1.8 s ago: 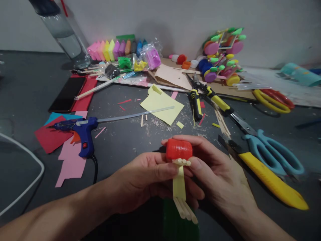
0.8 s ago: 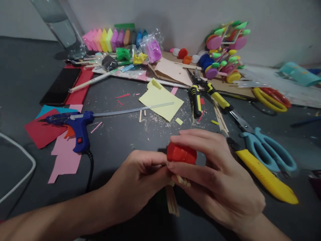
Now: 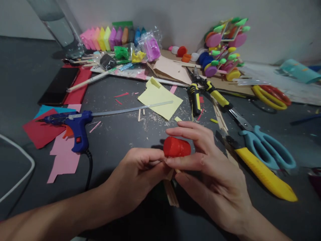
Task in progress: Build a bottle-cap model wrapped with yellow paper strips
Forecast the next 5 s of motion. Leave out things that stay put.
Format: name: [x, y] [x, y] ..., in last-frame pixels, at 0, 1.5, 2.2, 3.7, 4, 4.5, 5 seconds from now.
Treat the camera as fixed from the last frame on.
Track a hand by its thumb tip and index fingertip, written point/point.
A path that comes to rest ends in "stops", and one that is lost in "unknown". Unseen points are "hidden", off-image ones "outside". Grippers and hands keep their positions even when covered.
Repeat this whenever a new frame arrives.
red and green bottle-cap model: [171, 174] [172, 171] [169, 179] [172, 159] [172, 159] [170, 157] [181, 166]
left hand: [178, 163]/[172, 182] [185, 171]/[188, 174] [181, 163]/[192, 182] [155, 141]/[164, 132] [151, 142]/[170, 122] [158, 152]/[169, 134] [175, 171]/[173, 146]
right hand: [177, 168]/[168, 168] [181, 155]/[176, 135] [178, 158]/[173, 139] [184, 140]/[174, 131] [197, 148]/[197, 151] [184, 179]/[188, 171] [204, 186]/[193, 164]

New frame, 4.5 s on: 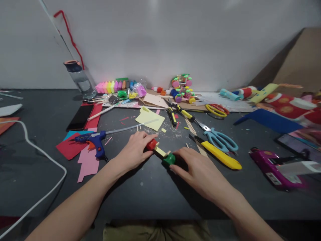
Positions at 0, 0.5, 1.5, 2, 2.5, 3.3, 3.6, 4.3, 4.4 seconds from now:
red and green bottle-cap model: [160, 152] [166, 152] [164, 150] [157, 153] [157, 158] [161, 159] [158, 164] [165, 148] [165, 148]
left hand: [152, 150]/[158, 138] [161, 152]/[160, 142] [160, 147]/[160, 139] [152, 146]/[157, 139] [153, 150]/[158, 143] [151, 150]/[158, 146] [154, 154]/[167, 144] [161, 152]/[153, 143] [161, 152]/[152, 144]
right hand: [171, 164]/[173, 159] [177, 157]/[173, 152] [175, 157]/[173, 151] [165, 167]/[167, 162] [163, 174]/[168, 164] [172, 151]/[167, 145] [166, 150]/[161, 149] [176, 158]/[172, 142] [173, 157]/[172, 143]

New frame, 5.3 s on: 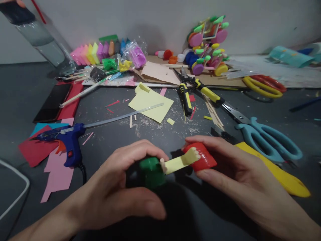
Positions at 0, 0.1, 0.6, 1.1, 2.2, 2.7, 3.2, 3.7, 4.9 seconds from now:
red and green bottle-cap model: [176, 164] [175, 175] [161, 195] [154, 164] [168, 161] [165, 160] [165, 162] [165, 159] [168, 159]
left hand: [169, 189]/[167, 165] [148, 157]/[166, 164] [167, 174]/[169, 174] [147, 148]/[148, 147] [161, 168]/[166, 161] [156, 161]/[162, 159] [161, 171]/[170, 157] [156, 167]/[162, 156] [157, 165]/[165, 139]
right hand: [193, 167]/[187, 142] [194, 173]/[183, 148] [175, 173]/[162, 151] [162, 193]/[167, 162] [185, 170]/[179, 154] [182, 167]/[177, 153] [185, 164]/[175, 158] [183, 166]/[177, 151] [201, 179]/[189, 170]

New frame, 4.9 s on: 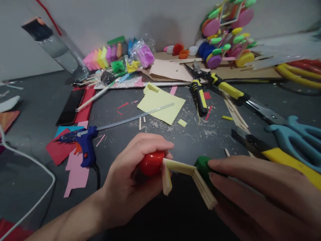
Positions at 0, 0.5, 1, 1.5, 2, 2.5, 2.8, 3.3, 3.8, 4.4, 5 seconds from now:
red and green bottle-cap model: [180, 168] [181, 169] [187, 165] [173, 190] [172, 194] [170, 172] [169, 163] [167, 168] [176, 189] [176, 178] [176, 178]
left hand: [167, 173]/[175, 148] [168, 179]/[175, 152] [182, 192]/[181, 161] [180, 187]/[184, 197] [185, 188]/[192, 187] [177, 170]/[180, 167] [176, 165]/[185, 159] [173, 162]/[182, 162] [188, 181]/[192, 187] [156, 144]/[158, 151] [165, 82]/[162, 72]
right hand: [219, 191]/[204, 183] [212, 184]/[197, 165] [215, 171]/[212, 145] [205, 180]/[189, 165] [199, 175]/[182, 156] [197, 173]/[188, 146] [185, 209]/[182, 165] [186, 206]/[175, 181] [192, 170]/[185, 154] [228, 151]/[225, 160] [257, 152]/[252, 167]

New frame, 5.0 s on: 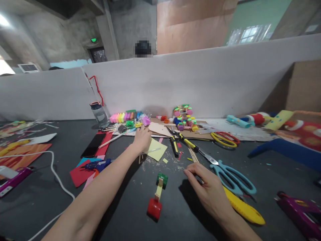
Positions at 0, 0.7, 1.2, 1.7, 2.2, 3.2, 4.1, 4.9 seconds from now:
yellow paper sheet: [156, 150] [153, 148] [153, 138] [167, 140] [180, 159] [161, 157] [146, 145] [135, 152]
yellow utility knife: [239, 204] [239, 204] [239, 204] [239, 204] [239, 204] [239, 204] [224, 195] [213, 172]
left hand: [155, 136]/[154, 131] [152, 133]/[152, 129] [153, 120]/[152, 116] [164, 122]/[165, 119] [174, 134]/[174, 128] [157, 139]/[156, 142] [142, 128]/[142, 129] [136, 125]/[137, 128]
right hand: [185, 169]/[188, 178] [188, 168]/[189, 177] [189, 167]/[190, 177] [196, 163]/[195, 157] [184, 139]/[182, 143] [218, 171]/[226, 176] [217, 181]/[224, 185] [211, 179]/[215, 173]

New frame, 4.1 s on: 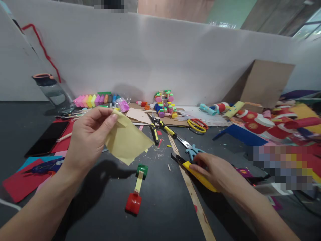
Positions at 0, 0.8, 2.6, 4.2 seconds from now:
yellow paper sheet: [126, 139] [111, 150] [137, 143] [125, 145]
yellow utility knife: [197, 174] [194, 157] [171, 164] hidden
left hand: [121, 115]/[120, 117] [111, 111]/[112, 116] [143, 156]/[141, 161] [189, 158]/[191, 153]
right hand: [194, 164]/[199, 167] [194, 167]/[196, 160] [176, 159]/[174, 161] [185, 147]/[186, 150]

